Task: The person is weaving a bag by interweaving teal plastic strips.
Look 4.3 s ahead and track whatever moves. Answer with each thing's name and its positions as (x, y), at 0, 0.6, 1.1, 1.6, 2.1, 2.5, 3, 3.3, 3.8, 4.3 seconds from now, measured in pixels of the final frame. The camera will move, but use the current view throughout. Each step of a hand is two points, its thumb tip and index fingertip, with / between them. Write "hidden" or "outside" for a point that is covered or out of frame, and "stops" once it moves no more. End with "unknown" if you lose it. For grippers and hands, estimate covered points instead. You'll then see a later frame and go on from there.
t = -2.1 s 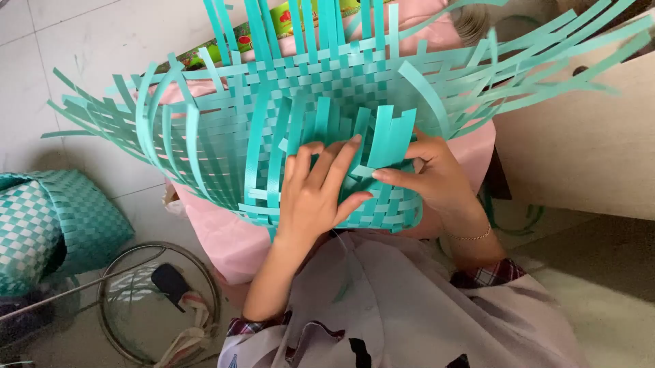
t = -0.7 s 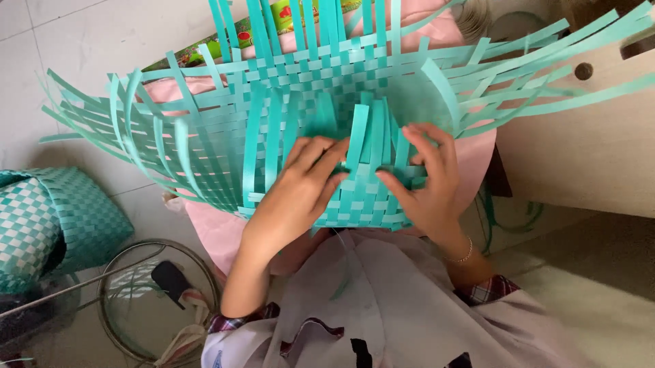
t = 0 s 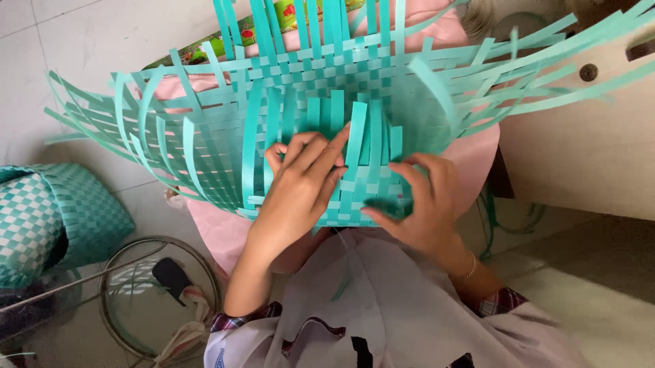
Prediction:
left hand: (341, 169)/(348, 134) (264, 167)/(268, 156) (271, 173)/(252, 153) (261, 176)/(277, 174) (271, 195)/(269, 207) (277, 199)/(278, 218) (325, 172)/(331, 165) (327, 166)/(340, 153) (347, 165)/(356, 158) (360, 172)/(352, 172)
right hand: (363, 201)/(393, 168) (362, 202)/(393, 168) (365, 198)/(394, 168) (365, 197)/(390, 167) (360, 193)/(383, 166) (362, 192)/(383, 167) (367, 196)/(387, 175) (368, 196)/(388, 177) (372, 194)/(396, 173) (415, 174)/(420, 155)

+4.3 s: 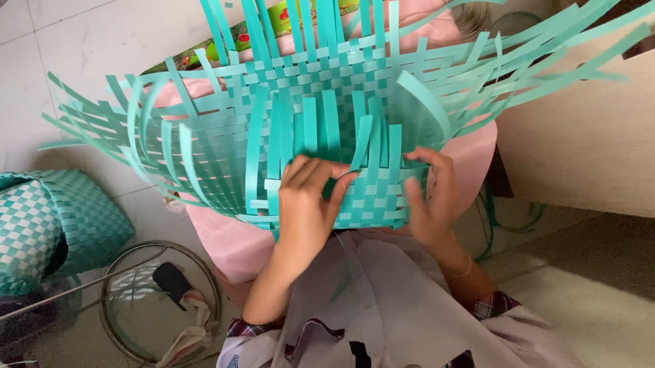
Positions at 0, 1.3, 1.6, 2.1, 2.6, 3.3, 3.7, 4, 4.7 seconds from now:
half-woven teal plastic strip bag: (317, 135) (318, 136) (319, 136) (323, 135) (319, 136) (315, 141) (307, 140) (303, 138) (314, 132)
left hand: (356, 174)/(347, 174) (351, 175)/(340, 182) (352, 176)/(341, 183) (353, 177)/(346, 182) (347, 180)/(347, 182) (348, 190)/(351, 192) (340, 183)/(338, 190) (328, 178)/(328, 181) (342, 170)/(337, 161)
right hand: (411, 174)/(415, 155) (426, 149)/(421, 148) (392, 154)/(403, 156) (420, 143)/(425, 140) (389, 151)/(421, 95) (371, 151)/(400, 73) (378, 148)/(411, 74) (381, 145)/(417, 74) (393, 199)/(408, 152)

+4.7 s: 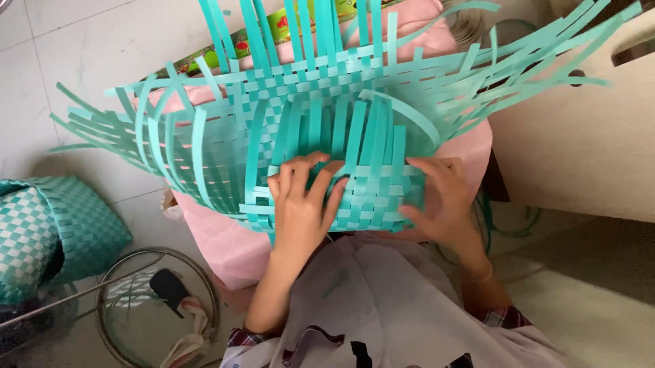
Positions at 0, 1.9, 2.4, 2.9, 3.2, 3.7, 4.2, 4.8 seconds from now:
half-woven teal plastic strip bag: (317, 139) (298, 142) (293, 141) (285, 150) (283, 133) (246, 78) (249, 64) (243, 67)
right hand: (395, 204)/(408, 158) (471, 151)/(466, 147) (442, 139)/(416, 122) (420, 148)/(456, 135) (408, 114)/(416, 95) (366, 58)/(384, 28) (379, 87)/(406, 49) (344, 106)/(373, 59)

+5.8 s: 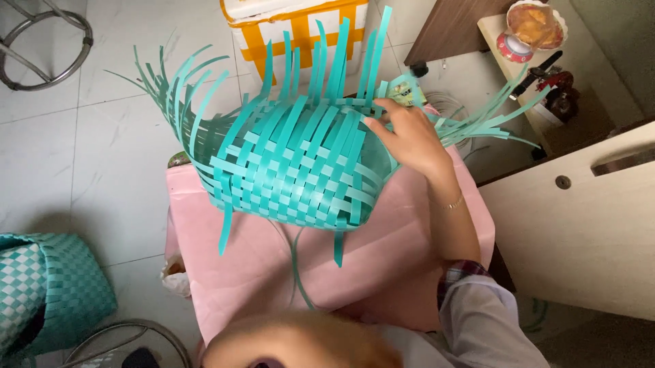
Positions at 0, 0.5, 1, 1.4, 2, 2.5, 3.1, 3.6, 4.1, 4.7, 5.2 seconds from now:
left hand: (367, 284)/(394, 268) (348, 157)/(347, 136) (354, 162)/(358, 134) (365, 163)/(356, 142) (363, 166)/(358, 148) (352, 160)/(351, 148) (360, 163)/(354, 130) (359, 141)/(353, 115) (329, 154)/(333, 151) (338, 134)/(335, 117) (343, 144)/(340, 106)
right hand: (372, 122)/(377, 107) (367, 123)/(368, 126) (365, 137)/(371, 124) (374, 130)/(367, 125) (377, 132)/(371, 130) (387, 126)/(381, 127) (384, 132)/(371, 124) (369, 146)/(363, 147) (397, 159)/(426, 139) (358, 146)/(361, 121) (354, 145)/(368, 116)

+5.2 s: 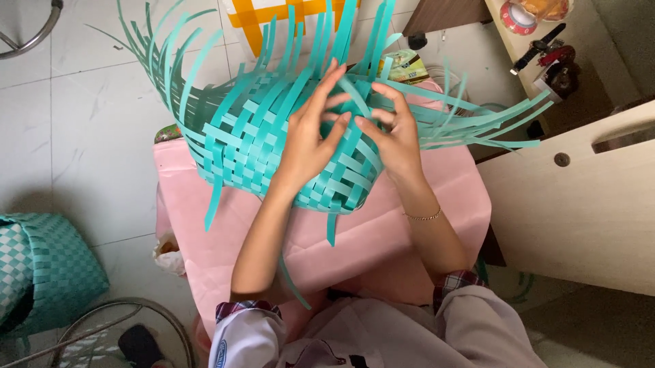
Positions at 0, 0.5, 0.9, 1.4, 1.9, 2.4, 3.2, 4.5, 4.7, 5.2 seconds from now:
left hand: (348, 114)/(346, 72) (356, 123)/(360, 113) (347, 118)/(361, 116) (366, 126)/(364, 117) (350, 117)/(361, 103) (334, 108)/(341, 87) (340, 117)/(337, 84) (334, 116)/(340, 102) (333, 118)/(341, 103) (329, 122)/(337, 108)
right hand: (358, 117)/(372, 85) (366, 126)/(372, 103) (367, 127)/(371, 107) (383, 121)/(382, 113) (370, 129)/(381, 110) (356, 109)/(357, 90) (357, 121)/(380, 76) (320, 197)/(369, 156) (320, 198)/(362, 162) (320, 197)/(352, 165)

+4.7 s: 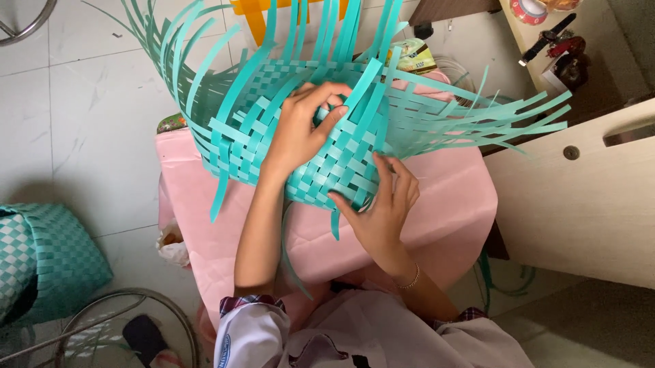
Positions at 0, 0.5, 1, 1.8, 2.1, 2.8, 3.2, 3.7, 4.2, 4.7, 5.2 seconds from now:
half-woven teal plastic strip bag: (300, 131) (296, 131) (291, 129) (290, 134) (286, 133) (286, 135) (286, 136) (286, 135) (288, 134) (291, 135) (285, 136)
left hand: (344, 108)/(353, 92) (340, 112)/(349, 98) (336, 113)/(344, 102) (338, 116)/(342, 107) (333, 114)/(336, 103) (294, 103)/(313, 99) (308, 111)/(312, 83) (304, 115)/(313, 104) (307, 113)/(314, 102) (313, 118)/(316, 102) (310, 116)/(316, 110)
right hand: (328, 191)/(374, 154) (329, 190)/(363, 157) (304, 176)/(330, 135) (311, 170)/(330, 143) (323, 144)/(342, 120) (323, 136)/(327, 125) (322, 132)/(337, 123) (327, 125)/(344, 124) (328, 128)/(349, 120) (361, 159)/(382, 141) (323, 166)/(326, 147)

